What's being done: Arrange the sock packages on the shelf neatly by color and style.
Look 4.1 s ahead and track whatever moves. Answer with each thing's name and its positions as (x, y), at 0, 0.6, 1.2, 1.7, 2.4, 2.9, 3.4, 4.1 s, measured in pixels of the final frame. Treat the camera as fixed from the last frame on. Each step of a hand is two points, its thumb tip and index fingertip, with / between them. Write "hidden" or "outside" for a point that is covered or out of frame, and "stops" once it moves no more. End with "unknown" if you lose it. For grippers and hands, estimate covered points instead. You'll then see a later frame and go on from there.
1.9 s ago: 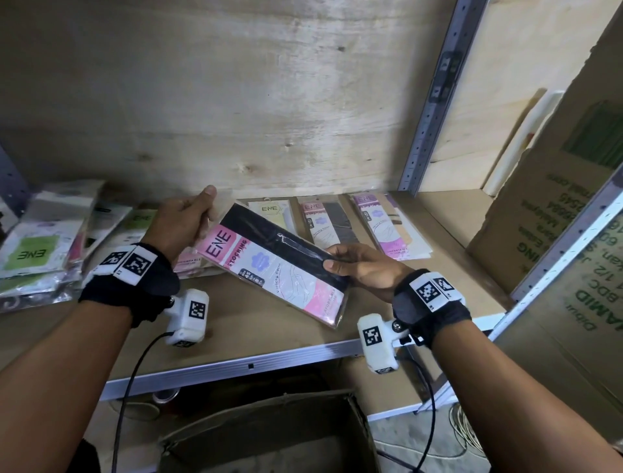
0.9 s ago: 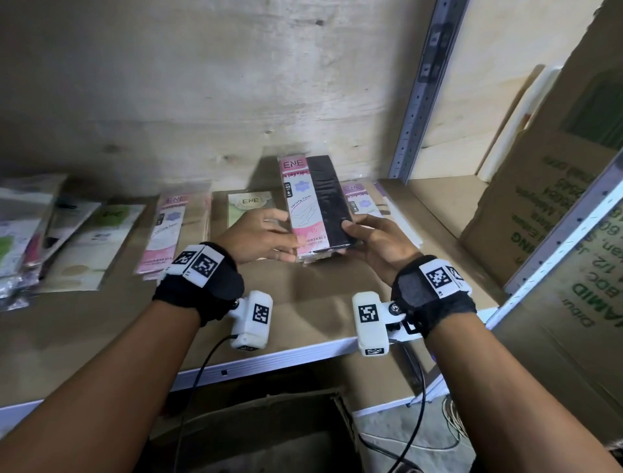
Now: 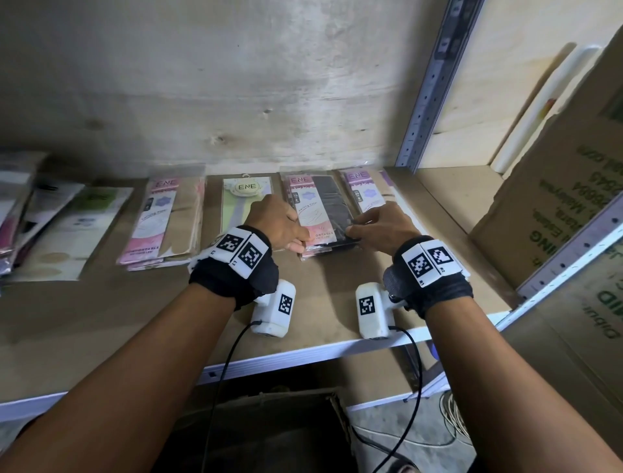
black sock package with pink label: (319, 209) (316, 209) (298, 198) stops
green package with peach socks: (74, 233) (74, 233) (74, 233) (74, 233) (74, 233) (60, 231) (110, 209) (162, 181)
left hand: (310, 240)/(302, 228) (308, 240)/(299, 227) (230, 207)/(227, 211) (17, 182)/(27, 205) outside outside (1, 163)/(26, 178) (140, 144)/(168, 157)
right hand: (346, 228)/(351, 228) (344, 231)/(349, 225) (300, 220)/(301, 216) (160, 214)/(152, 218) (64, 212)/(81, 207) (81, 212)/(82, 208) (114, 176)/(131, 175) (176, 205)/(177, 189)

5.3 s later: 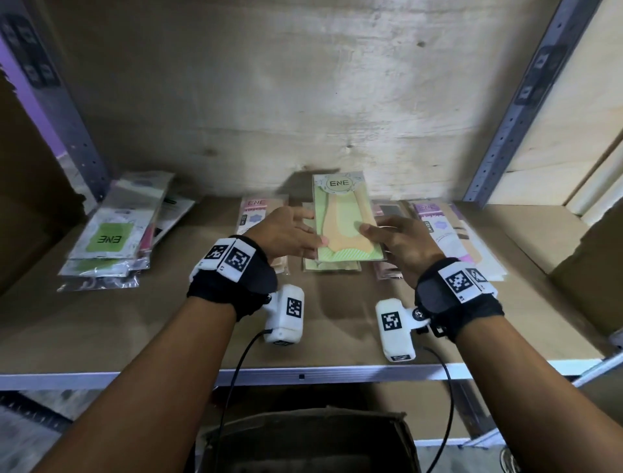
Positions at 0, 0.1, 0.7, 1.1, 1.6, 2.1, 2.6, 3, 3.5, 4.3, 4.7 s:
green package with peach socks: (345, 216) (340, 214) (330, 230) (330, 233) (329, 235) (327, 235) (317, 238) stops
green package with gray socks: (119, 219) (119, 219) (119, 219) (119, 219) (119, 219) (119, 219) (119, 219) (118, 192) (121, 221) (219, 206) (295, 171)
left hand: (328, 243)/(315, 219) (323, 240)/(310, 218) (314, 245)/(304, 237) (320, 249)/(307, 234) (331, 246)/(308, 235) (322, 237)/(303, 229) (262, 218)/(257, 222) (146, 214)/(140, 213) (123, 229)/(86, 216) (188, 211)/(200, 194) (272, 153)/(272, 158)
right hand: (359, 227)/(367, 229) (357, 230)/(360, 224) (348, 248)/(355, 238) (351, 244)/(351, 239) (345, 249)/(347, 245) (346, 240)/(344, 240) (323, 244)/(320, 252) (225, 233)/(218, 239) (149, 238)/(151, 231) (253, 205)/(253, 195) (371, 142)/(345, 165)

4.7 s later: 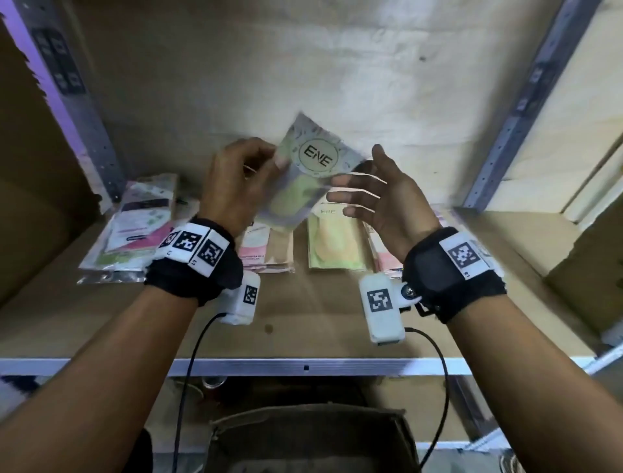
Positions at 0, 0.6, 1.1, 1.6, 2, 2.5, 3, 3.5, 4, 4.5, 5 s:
green package with gray socks: (306, 173) (351, 230) (340, 272) (339, 249) (335, 227) (339, 215) (334, 229) (334, 233) (330, 228) stops
beige sock package with pink label: (142, 215) (142, 215) (142, 215) (142, 215) (142, 215) (142, 215) (142, 215) (142, 215) (142, 215) (153, 213) (159, 218)
left hand: (285, 156)/(285, 160) (333, 205)/(330, 207) (320, 205)/(317, 207) (307, 199)/(305, 214) (329, 257)/(321, 253) (323, 245)/(312, 230) (319, 249)/(310, 239) (329, 255)/(310, 247) (273, 198)/(269, 201) (136, 218)/(127, 217) (118, 234)/(118, 245)
right hand: (376, 147)/(352, 168) (356, 240)/(355, 236) (357, 276)/(357, 273) (358, 257)/(368, 252) (351, 249)/(352, 243) (356, 239)/(370, 222) (354, 247)/(358, 231) (353, 253)/(352, 241) (338, 237)/(332, 233) (215, 240)/(211, 243) (172, 246)/(175, 234)

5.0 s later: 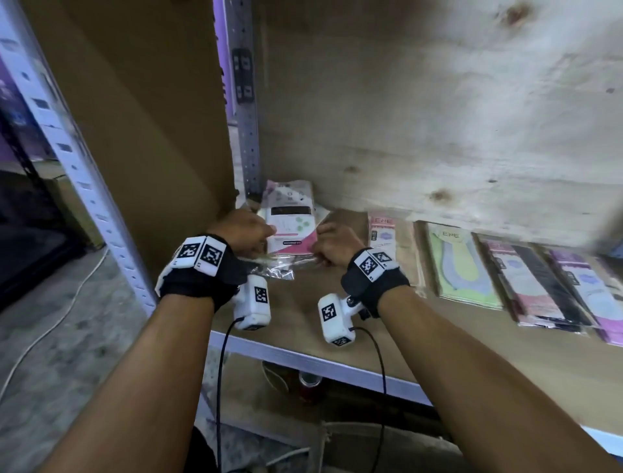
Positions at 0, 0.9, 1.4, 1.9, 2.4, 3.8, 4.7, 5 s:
beige sock package with pink label: (290, 219) (457, 203) (489, 255) (495, 286) (503, 322) (409, 222) (403, 247) (403, 247)
left hand: (272, 232)/(271, 242) (423, 194)/(412, 200) (465, 246)/(458, 249) (458, 218)/(446, 232) (444, 226)/(436, 250) (390, 253)/(384, 246) (384, 269)/(375, 262) (384, 259)/(373, 258)
right hand: (309, 250)/(311, 238) (568, 173)/(519, 199) (505, 281)/(498, 281) (538, 316)/(517, 295) (550, 338)/(529, 325) (424, 252)/(427, 246) (411, 273)/(423, 273) (412, 272)/(426, 266)

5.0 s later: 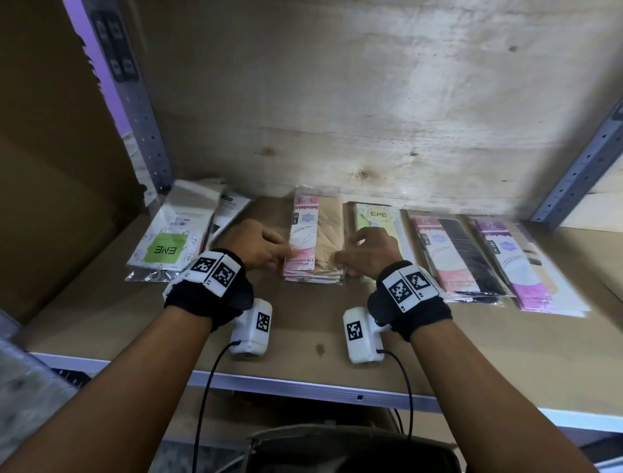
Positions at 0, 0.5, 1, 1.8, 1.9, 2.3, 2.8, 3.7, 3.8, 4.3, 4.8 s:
green package with pink socks: (176, 227) (180, 226) (180, 229) (322, 190) (364, 185) (435, 230) (410, 268) (386, 278) (386, 275) (398, 221) (399, 226)
left hand: (298, 249)/(291, 249) (174, 217)/(164, 221) (154, 230)/(155, 235) (288, 191)/(293, 182) (331, 190)/(320, 194) (423, 225)/(401, 235) (399, 220)/(390, 215) (342, 194)/(342, 207) (337, 192)/(339, 207) (391, 249)/(379, 230) (375, 258)/(370, 244)
right hand: (332, 259)/(349, 251) (261, 237)/(258, 235) (206, 250)/(211, 248) (380, 181)/(366, 187) (425, 174)/(411, 182) (465, 236)/(468, 234) (434, 294)/(423, 270) (439, 305)/(434, 301) (441, 300)/(434, 296) (425, 255)/(426, 258) (419, 257)/(426, 252)

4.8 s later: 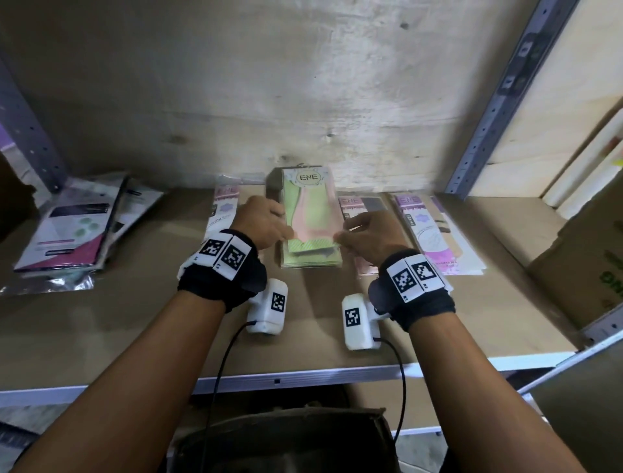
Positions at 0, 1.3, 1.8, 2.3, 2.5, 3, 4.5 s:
green package with pink socks: (312, 207) (309, 224) stops
black sock package with pink label: (74, 224) (74, 224) (74, 224) (81, 221) (77, 223) (151, 218) (302, 258)
left hand: (294, 242)/(288, 228) (286, 230)/(278, 222) (160, 221)/(162, 223) (70, 232)/(42, 227) (71, 234)/(52, 239) (85, 241)/(109, 217) (264, 195)/(255, 203)
right hand: (336, 235)/(343, 230) (339, 241)/(347, 241) (266, 250)/(263, 248) (113, 244)/(114, 238) (109, 257)/(99, 251) (171, 224)/(181, 209) (339, 283)/(328, 263)

